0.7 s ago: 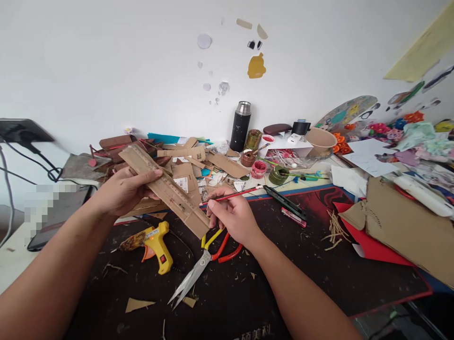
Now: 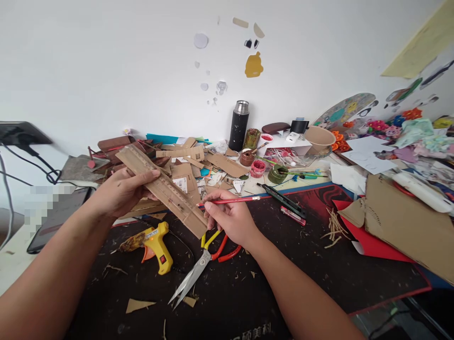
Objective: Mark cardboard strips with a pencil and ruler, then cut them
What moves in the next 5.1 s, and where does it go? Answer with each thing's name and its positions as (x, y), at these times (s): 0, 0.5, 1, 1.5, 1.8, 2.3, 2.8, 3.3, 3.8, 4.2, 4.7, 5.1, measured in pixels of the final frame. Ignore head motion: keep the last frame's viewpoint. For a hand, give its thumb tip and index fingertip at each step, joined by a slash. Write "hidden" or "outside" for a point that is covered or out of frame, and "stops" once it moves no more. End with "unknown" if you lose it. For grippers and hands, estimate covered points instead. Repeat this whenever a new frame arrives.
left hand: (163, 173)/(158, 175) (164, 172)/(159, 176) (165, 174)/(160, 176) (165, 174)/(159, 177) (163, 173)/(157, 175) (164, 173)/(159, 175) (166, 174)/(159, 176) (164, 174)/(159, 177) (165, 174)/(160, 176) (167, 174)/(159, 176) (168, 175)/(159, 176) (173, 175)/(165, 182)
right hand: (200, 205)/(203, 203) (203, 199)/(203, 208) (201, 201)/(202, 208) (202, 199)/(203, 207) (206, 195)/(206, 203) (203, 199)/(203, 208) (202, 199)/(203, 208) (205, 197)/(205, 205) (202, 199)/(204, 207) (203, 198)/(204, 206) stops

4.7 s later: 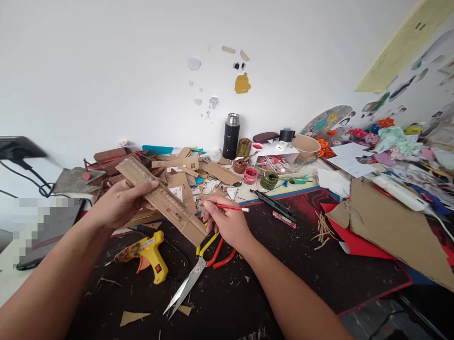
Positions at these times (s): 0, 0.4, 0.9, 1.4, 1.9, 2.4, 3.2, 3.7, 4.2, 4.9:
long brown cardboard strip: (162, 200) (166, 201) (170, 198) (174, 198) (145, 177) (129, 170) (130, 170) (135, 169) (132, 170) (163, 181)
clear plastic ruler: (158, 194) (163, 194) (166, 190) (174, 184) (191, 171) (162, 199) (172, 187) (175, 185) (173, 188) (187, 211)
red pencil: (226, 206) (224, 208) (222, 213) (224, 209) (236, 201) (227, 207) (236, 204) (240, 202) (234, 207) (226, 219)
left hand: (164, 185)/(156, 185) (169, 184)/(161, 191) (172, 183)/(166, 192) (181, 195)/(179, 195) (160, 176)/(153, 172) (130, 161)/(129, 157) (129, 159)/(131, 156) (143, 160)/(147, 161) (154, 175)/(147, 169) (179, 192)/(175, 184)
right hand: (201, 201)/(200, 207) (199, 203)/(200, 210) (192, 214)/(196, 216) (197, 207)/(202, 217) (210, 194)/(210, 206) (198, 206)/(202, 216) (208, 196)/(211, 210) (211, 193)/(215, 206) (209, 198)/(209, 211) (188, 220)/(196, 223)

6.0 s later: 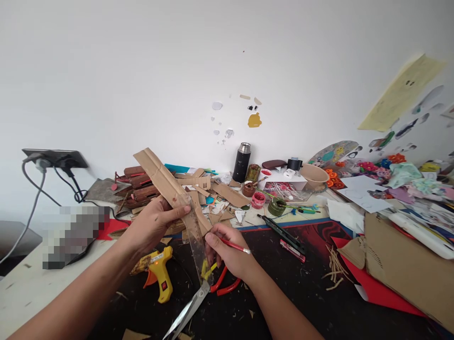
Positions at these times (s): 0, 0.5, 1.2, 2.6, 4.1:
long brown cardboard strip: (175, 193) (175, 194) (177, 197) (182, 195) (184, 195)
clear plastic ruler: (196, 241) (200, 236) (199, 237) (205, 233) (211, 255)
right hand: (204, 233)/(208, 244) (193, 243)/(201, 247) (197, 240)/(202, 246) (202, 234)/(207, 244) (201, 236)/(207, 248)

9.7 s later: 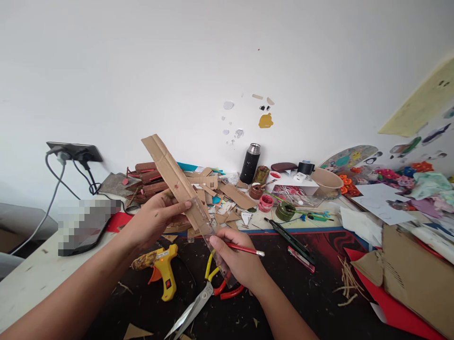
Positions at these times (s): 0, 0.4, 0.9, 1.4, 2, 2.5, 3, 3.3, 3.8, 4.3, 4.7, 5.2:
long brown cardboard strip: (177, 185) (176, 185) (176, 184) (175, 183) (177, 184) (177, 185) (178, 185) (179, 186) (186, 191) stops
clear plastic ruler: (216, 246) (215, 245) (215, 244) (215, 245) (215, 246) (215, 246) (215, 247) (214, 250) (212, 260) (215, 257) stops
red pencil: (243, 248) (242, 249) (243, 249) (243, 249) (243, 248) (244, 249) (244, 248) (247, 245) (256, 243) (246, 245) (242, 252) (244, 251)
left hand: (198, 204)/(194, 199) (197, 204)/(194, 196) (197, 205)/(193, 197) (197, 205)/(193, 196) (198, 205)/(194, 198) (198, 205)/(194, 198) (199, 205)/(195, 198) (199, 208)/(196, 200) (203, 214)/(200, 204) stops
right hand: (207, 235)/(213, 248) (207, 234)/(213, 248) (206, 235)/(212, 248) (207, 235)/(212, 248) (209, 232)/(212, 248) (209, 233)/(212, 247) (209, 233)/(213, 248) (216, 227)/(218, 242) (234, 218)/(226, 231) (221, 224)/(218, 236) (210, 234)/(212, 247) (210, 234)/(214, 248)

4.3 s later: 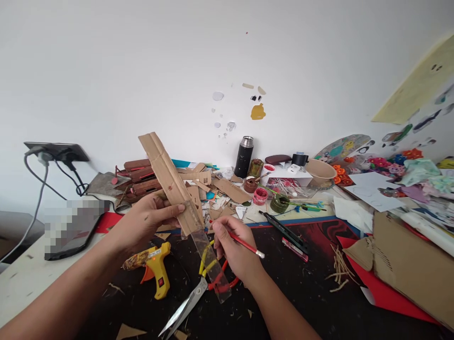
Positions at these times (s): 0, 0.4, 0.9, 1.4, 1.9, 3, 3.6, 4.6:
long brown cardboard strip: (172, 184) (172, 186) (173, 186) (172, 185) (171, 185) (180, 191) (185, 194) (184, 194)
clear plastic ruler: (207, 254) (207, 254) (208, 255) (208, 254) (206, 254) (204, 261) (207, 268) (207, 267)
left hand: (193, 210)/(190, 200) (192, 207)/(190, 199) (193, 208)/(190, 200) (191, 209)/(190, 200) (190, 209)/(190, 199) (195, 217)/(197, 210) (201, 225)/(200, 219) (199, 224)/(198, 219)
right hand: (212, 220)/(211, 232) (202, 231)/(204, 243) (202, 231)/(207, 245) (201, 232)/(207, 245) (201, 232)/(207, 245) (220, 219)/(213, 235) (215, 221)/(209, 238) (212, 222)/(208, 239)

